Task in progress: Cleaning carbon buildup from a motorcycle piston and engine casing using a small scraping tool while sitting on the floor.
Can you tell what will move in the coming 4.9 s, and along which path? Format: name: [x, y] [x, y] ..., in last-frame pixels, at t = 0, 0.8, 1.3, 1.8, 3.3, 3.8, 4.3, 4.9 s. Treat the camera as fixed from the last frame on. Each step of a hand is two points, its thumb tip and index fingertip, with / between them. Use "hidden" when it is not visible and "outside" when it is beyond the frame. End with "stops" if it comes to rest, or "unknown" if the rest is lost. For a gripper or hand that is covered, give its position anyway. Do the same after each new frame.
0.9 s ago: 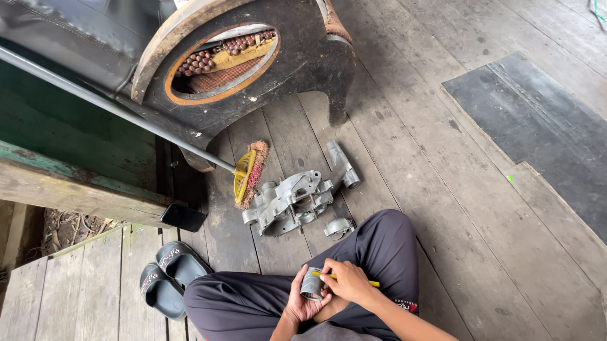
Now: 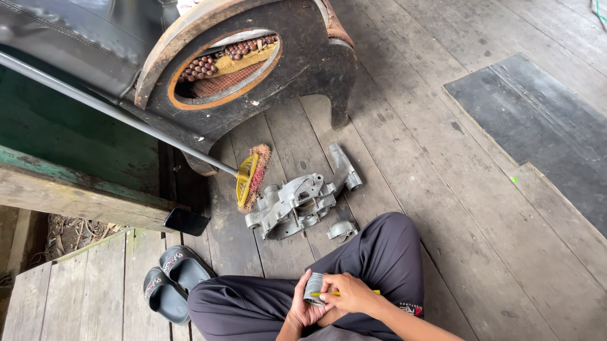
grey metal piston: [315, 288] [314, 288] [318, 289] [322, 294] [326, 295] stops
yellow scraping tool: [343, 293] [343, 292] [345, 291] [346, 290] [356, 289] [355, 290] [356, 292] [351, 305]
left hand: [309, 271]/[329, 279] [308, 270]/[327, 277] [309, 272]/[328, 279] [311, 275]/[331, 284] [317, 276]/[334, 280] stops
right hand: [325, 298]/[328, 295] [325, 298]/[327, 294] [328, 293]/[328, 292] [327, 290]/[330, 289] [337, 292]/[339, 292] [335, 290]/[338, 292] [335, 292]/[338, 294] [331, 306]/[334, 306]

